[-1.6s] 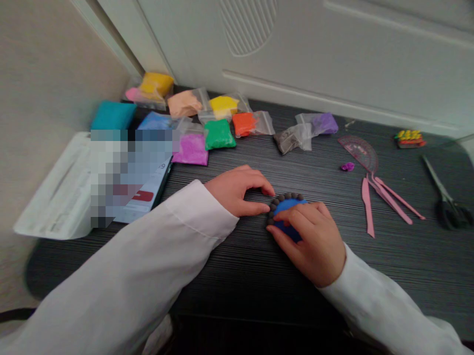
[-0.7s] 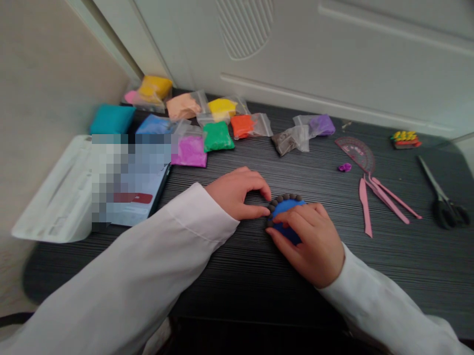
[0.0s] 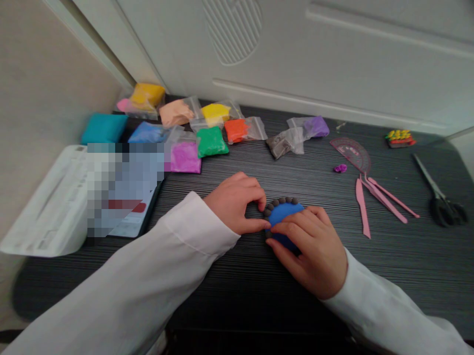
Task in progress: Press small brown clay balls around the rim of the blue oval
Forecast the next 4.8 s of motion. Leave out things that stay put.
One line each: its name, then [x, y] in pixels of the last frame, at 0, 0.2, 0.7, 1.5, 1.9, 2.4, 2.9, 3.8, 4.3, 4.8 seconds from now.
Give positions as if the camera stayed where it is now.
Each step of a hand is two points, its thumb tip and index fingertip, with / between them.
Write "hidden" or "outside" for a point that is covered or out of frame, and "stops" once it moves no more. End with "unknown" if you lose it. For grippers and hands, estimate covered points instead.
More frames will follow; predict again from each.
left hand: [269, 226]/[261, 213] [268, 226]/[262, 213] [268, 227]/[261, 210] [274, 237]/[281, 229] [272, 219]/[276, 208] [259, 236]/[256, 228] [265, 233]/[258, 228] [267, 232]/[260, 224] [268, 232]/[261, 227] [263, 231]/[261, 220]
right hand: [274, 243]/[271, 234] [274, 242]/[271, 233] [275, 242]/[273, 233] [286, 242]/[283, 231] [322, 204]/[323, 187] [309, 202]/[300, 190] [311, 204]/[302, 184] [306, 207]/[301, 184] [306, 207]/[301, 185] [312, 202]/[298, 190]

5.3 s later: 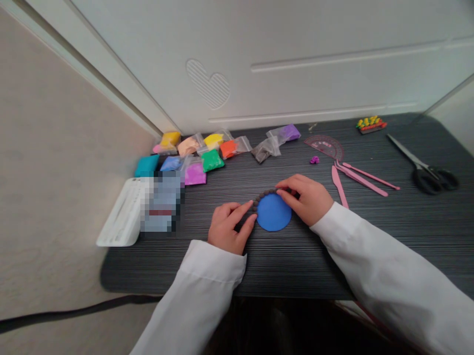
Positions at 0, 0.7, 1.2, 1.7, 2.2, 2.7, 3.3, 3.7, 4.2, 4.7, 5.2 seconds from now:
left hand: [253, 216]/[251, 202] [254, 216]/[253, 202] [245, 200]/[243, 187] [262, 160]/[256, 151] [261, 165]/[256, 156] [261, 160]/[259, 154] [261, 154]/[261, 147] [260, 154]/[262, 151] [263, 156]/[263, 154] [265, 157]/[265, 156] [263, 156]/[260, 146]
right hand: [281, 192]/[276, 188] [279, 193]/[275, 190] [281, 187]/[276, 183] [288, 175]/[281, 176] [275, 158]/[275, 156] [277, 160]/[279, 162] [285, 155]/[279, 156] [281, 160]/[279, 165] [274, 169]/[273, 171] [273, 170]/[270, 171] [287, 164]/[273, 166]

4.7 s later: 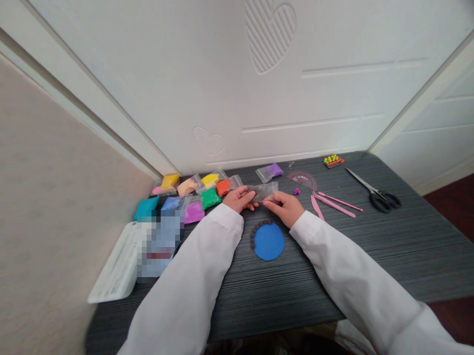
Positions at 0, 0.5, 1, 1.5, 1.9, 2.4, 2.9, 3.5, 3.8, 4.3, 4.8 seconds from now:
clear bag of brown clay: [262, 192] [260, 191] [264, 195] [263, 200] [263, 200] [264, 199] [262, 200] [263, 200] [252, 192] [246, 182] [255, 192]
left hand: [258, 194]/[257, 192] [256, 193]/[252, 183] [258, 198]/[257, 189] [260, 199]/[257, 191] [261, 199]/[258, 191] [259, 209]/[259, 190] [263, 208]/[260, 193] [263, 209]/[262, 194] [250, 201]/[248, 187] [245, 191]/[241, 181] [252, 201]/[250, 185]
right hand: [266, 204]/[263, 205] [276, 198]/[265, 200] [275, 197]/[266, 192] [270, 202]/[262, 196] [267, 202]/[261, 199] [267, 203]/[262, 198] [263, 207]/[261, 204] [269, 205]/[269, 207] [291, 182]/[283, 185] [294, 178]/[291, 185] [272, 197]/[270, 194]

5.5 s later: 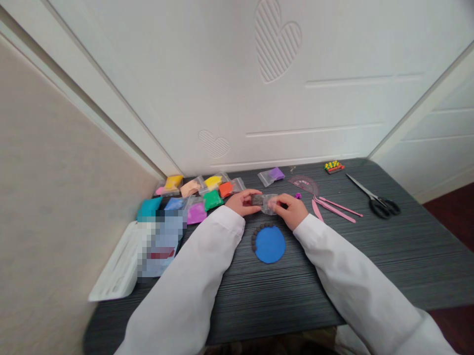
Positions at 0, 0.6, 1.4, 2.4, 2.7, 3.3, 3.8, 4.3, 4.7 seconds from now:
clear bag of brown clay: [264, 202] [249, 184] [251, 184] [263, 197] [263, 197] [265, 202] [265, 202] [264, 201] [262, 199]
left hand: [261, 210]/[261, 195] [249, 194]/[245, 183] [250, 195]/[246, 183] [258, 199]/[255, 192] [258, 199]/[255, 187] [260, 205]/[257, 194] [259, 202]/[256, 194] stops
right hand: [270, 206]/[269, 203] [289, 199]/[284, 186] [287, 189]/[283, 189] [270, 205]/[272, 206] [272, 202]/[275, 207] [276, 198]/[274, 198] [276, 198]/[275, 199] [275, 201]/[275, 204] [273, 201]/[272, 201]

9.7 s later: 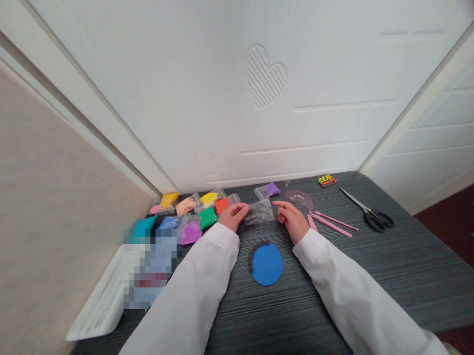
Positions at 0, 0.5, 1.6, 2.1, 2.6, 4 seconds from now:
left hand: [248, 207]/[249, 207] [249, 208]/[247, 207] [245, 208]/[242, 201] [245, 208]/[243, 202] [245, 209]/[244, 201] [253, 216]/[253, 206]
right hand: [280, 209]/[273, 204] [278, 206]/[275, 216] [277, 208]/[273, 207] [274, 210]/[271, 210] [274, 211]/[270, 209] [271, 213]/[270, 209]

